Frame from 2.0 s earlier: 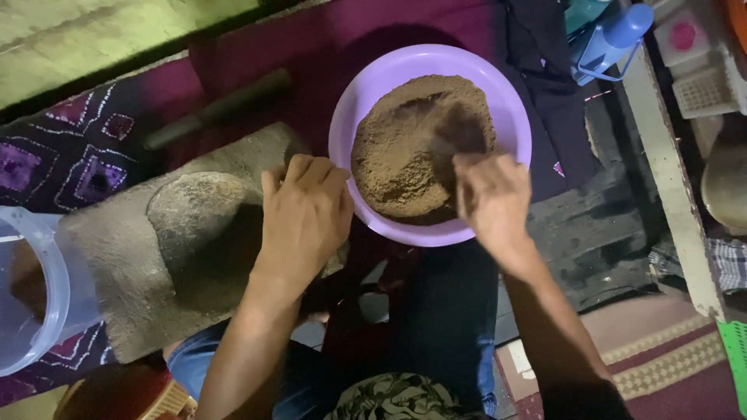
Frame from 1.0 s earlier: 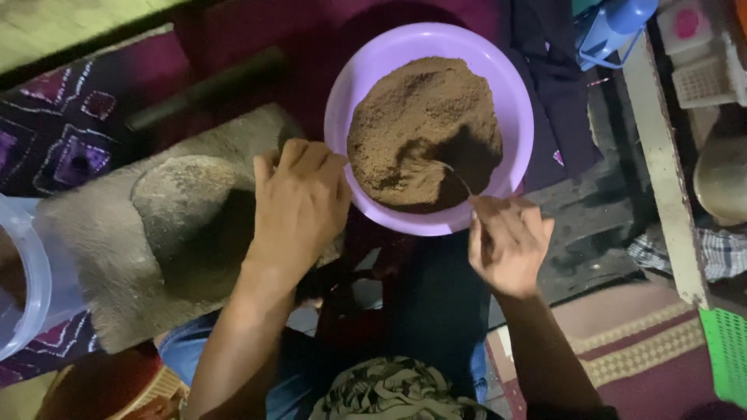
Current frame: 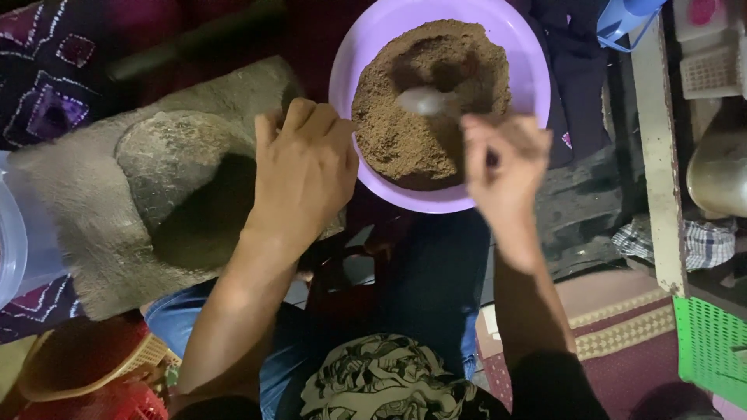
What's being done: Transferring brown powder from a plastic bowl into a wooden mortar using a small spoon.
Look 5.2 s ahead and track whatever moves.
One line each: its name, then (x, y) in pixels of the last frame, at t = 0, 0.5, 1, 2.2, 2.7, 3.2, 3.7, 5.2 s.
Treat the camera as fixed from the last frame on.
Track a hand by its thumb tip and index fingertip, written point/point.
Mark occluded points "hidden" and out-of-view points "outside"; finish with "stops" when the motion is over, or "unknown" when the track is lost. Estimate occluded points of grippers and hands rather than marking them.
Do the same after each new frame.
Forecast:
small metal spoon: (446, 108) (470, 66) (465, 49) (488, 64) (478, 94) (447, 139) (414, 144) (487, 32)
right hand: (469, 129)/(461, 128) (492, 93)/(487, 84) (506, 61)/(493, 48) (508, 81)/(500, 80) (503, 104)/(495, 101) (484, 144)/(474, 144) (459, 140)/(447, 139) (512, 54)/(507, 45)

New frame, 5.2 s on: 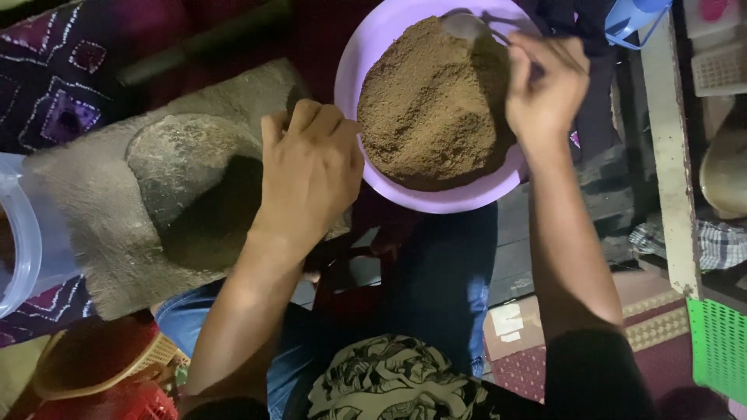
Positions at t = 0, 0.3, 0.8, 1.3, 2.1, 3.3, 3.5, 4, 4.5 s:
small metal spoon: (488, 33) (427, 78) (504, 90) (448, 151) (444, 89) (413, 37) (416, 84) (454, 134) (504, 35)
left hand: (350, 139)/(351, 130) (350, 139)/(351, 132) (351, 139)/(351, 135) (349, 140)/(350, 146) (350, 143)/(351, 144) (350, 139)/(352, 131) (351, 138)/(352, 133) (352, 140)/(354, 142) (352, 139)/(354, 142)
right hand: (513, 54)/(508, 45) (455, 81)/(448, 78) (526, 119)/(524, 116) (483, 165)/(476, 162) (473, 110)/(465, 106) (453, 46)/(444, 36) (459, 76)/(449, 75) (493, 135)/(484, 132) (529, 61)/(521, 59)

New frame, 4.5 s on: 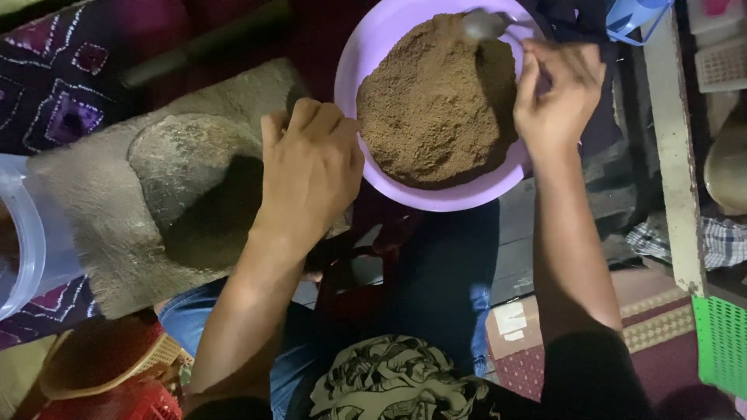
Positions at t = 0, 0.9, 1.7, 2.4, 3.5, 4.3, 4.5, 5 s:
small metal spoon: (500, 34) (459, 138) (439, 132) (450, 74) (433, 81) (441, 166) (446, 186) (445, 81)
right hand: (525, 59)/(517, 57) (490, 152)/(482, 150) (478, 135)/(468, 136) (468, 90)/(462, 84) (464, 90)/(455, 85) (478, 179)/(466, 173) (469, 205)/(462, 199) (464, 94)/(454, 92)

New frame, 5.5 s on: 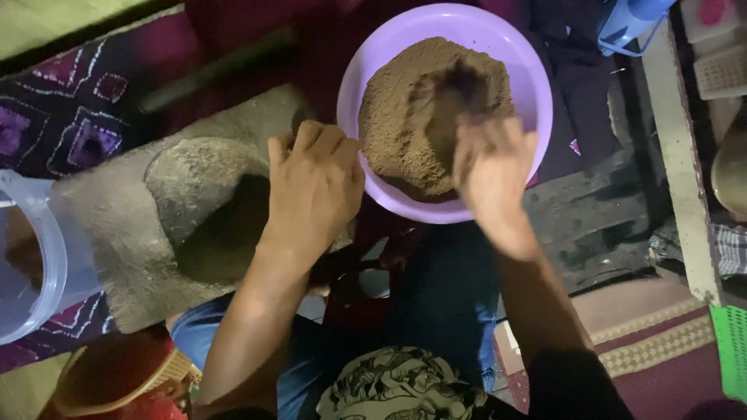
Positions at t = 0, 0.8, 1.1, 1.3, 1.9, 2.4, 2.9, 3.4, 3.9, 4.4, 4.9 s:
small metal spoon: (458, 107) (523, 106) (460, 144) (420, 165) (514, 121) (456, 160) (470, 162) (471, 136) (428, 154) (480, 52) (438, 124)
right hand: (462, 123)/(469, 129) (513, 130)/(508, 133) (467, 165)/(461, 169) (439, 194)/(432, 187) (517, 170)/(514, 169) (465, 201)/(463, 190) (485, 181)/(484, 190) (479, 168)/(470, 160) (445, 164)/(443, 167) (499, 67)/(491, 61) (469, 121)/(460, 118)

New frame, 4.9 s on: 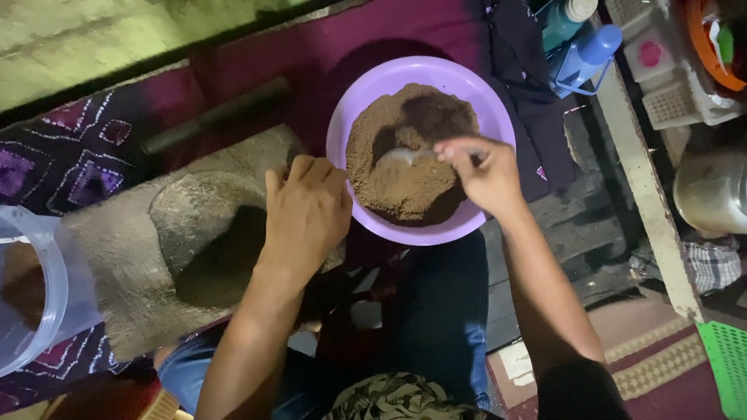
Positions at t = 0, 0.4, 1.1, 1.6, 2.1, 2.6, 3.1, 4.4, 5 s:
small metal spoon: (417, 155) (440, 112) (417, 184) (469, 111) (426, 185) (462, 134) (458, 146) (441, 106) (415, 184)
right hand: (443, 151)/(435, 149) (465, 121)/(455, 121) (448, 178)/(438, 179) (471, 134)/(465, 135) (449, 192)/(439, 192) (477, 152)/(470, 153) (474, 159)/(466, 160) (462, 120)/(450, 117) (438, 193)/(427, 192)

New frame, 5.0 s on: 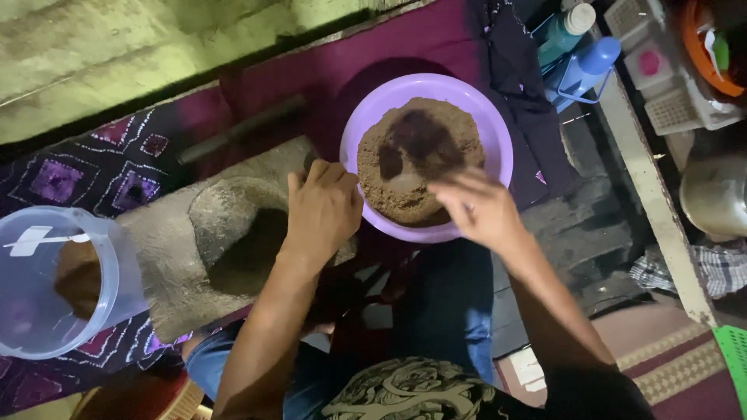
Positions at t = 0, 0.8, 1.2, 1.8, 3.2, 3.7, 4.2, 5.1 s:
small metal spoon: (420, 183) (443, 119) (439, 159) (419, 169) (400, 177) (447, 104) (450, 152) (442, 142)
right hand: (441, 191)/(431, 190) (458, 132)/(453, 133) (458, 168)/(447, 169) (447, 171)/(437, 172) (430, 177)/(418, 177) (468, 117)/(460, 112) (470, 159)/(460, 165) (447, 164)/(447, 162)

